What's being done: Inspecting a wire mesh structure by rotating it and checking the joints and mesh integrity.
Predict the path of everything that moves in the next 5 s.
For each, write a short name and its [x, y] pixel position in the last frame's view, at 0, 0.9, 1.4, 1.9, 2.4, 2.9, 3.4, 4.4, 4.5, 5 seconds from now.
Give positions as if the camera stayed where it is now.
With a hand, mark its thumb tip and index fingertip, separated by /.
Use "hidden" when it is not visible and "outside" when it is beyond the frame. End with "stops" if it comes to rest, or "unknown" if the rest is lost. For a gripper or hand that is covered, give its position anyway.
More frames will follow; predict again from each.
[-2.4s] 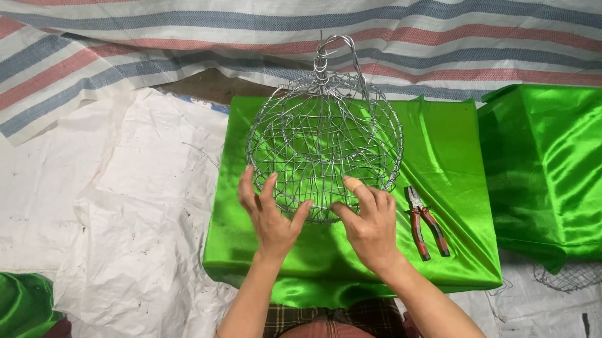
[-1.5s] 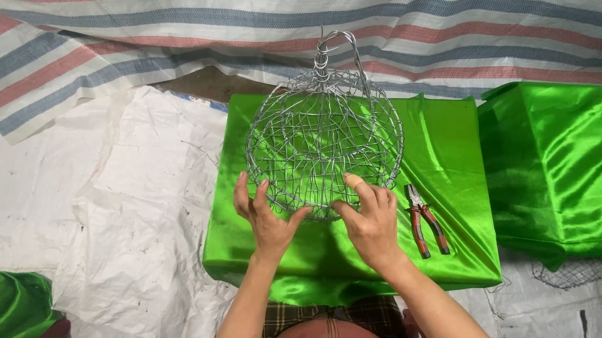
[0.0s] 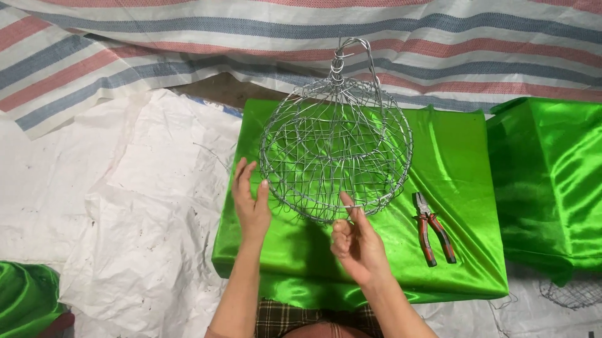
round wire mesh cage with hook: [336, 147] [340, 149] [344, 150] [350, 149] stops
left hand: [264, 180]/[253, 164] [280, 172]/[270, 151] [280, 156]/[277, 143] [304, 174]/[291, 151] [299, 199]/[293, 187] [302, 239]/[296, 226] [309, 243]/[307, 234] [300, 230]/[290, 214] [302, 216]/[290, 199] [350, 181]/[318, 147]
right hand: [356, 208]/[341, 195] [374, 206]/[364, 209] [385, 207]/[374, 211] [424, 177]/[412, 178] [413, 222]/[411, 209] [352, 257]/[344, 248] [350, 254]/[345, 243] [355, 257]/[350, 241] [355, 257]/[352, 239] [337, 234]/[351, 215]

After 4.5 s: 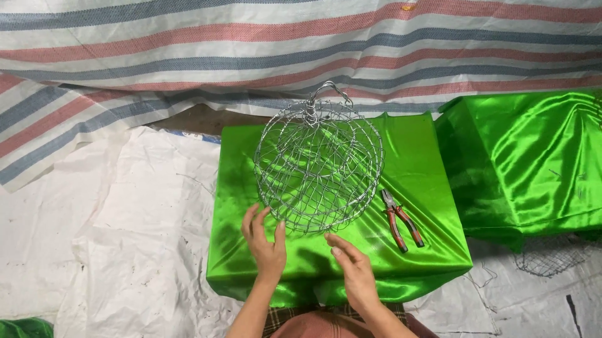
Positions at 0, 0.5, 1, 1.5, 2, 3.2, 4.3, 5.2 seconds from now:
left hand: [282, 222]/[270, 208] [317, 184]/[287, 160] [318, 190]/[292, 155] [318, 190]/[294, 157] [253, 220]/[226, 206] [247, 241]/[230, 235] [332, 155]/[290, 123] [282, 169]/[261, 152]
right hand: [333, 250]/[329, 235] [313, 231]/[325, 215] [311, 205]/[301, 206] [312, 204]/[299, 211] [342, 239]/[333, 228] [360, 220]/[347, 209] [342, 195]/[329, 204] [347, 222]/[342, 208]

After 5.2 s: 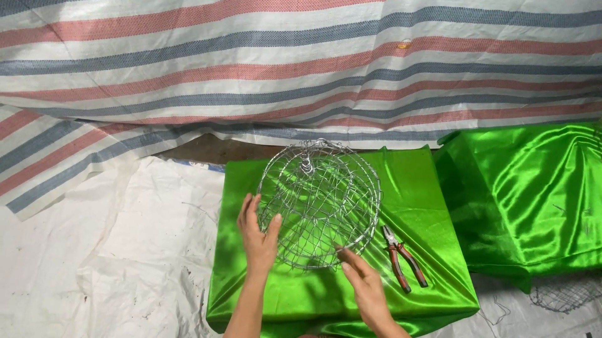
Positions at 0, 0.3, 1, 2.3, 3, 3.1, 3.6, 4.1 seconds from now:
round wire mesh cage with hook: [318, 204] [318, 204] [319, 202] [316, 203] [316, 203] [316, 203] [321, 198] [329, 185]
left hand: [279, 215]/[259, 197] [291, 229]/[270, 207] [299, 225]/[284, 204] [256, 245]/[241, 235] [299, 272]/[292, 261] [305, 259]/[299, 248] [322, 245]/[318, 233] [337, 217]/[331, 198]
right hand: [345, 267]/[340, 250] [361, 274]/[359, 259] [327, 219]/[321, 214] [364, 288]/[364, 272] [334, 280]/[331, 265] [330, 275]/[326, 259] [338, 262]/[329, 249] [345, 257]/[345, 246]

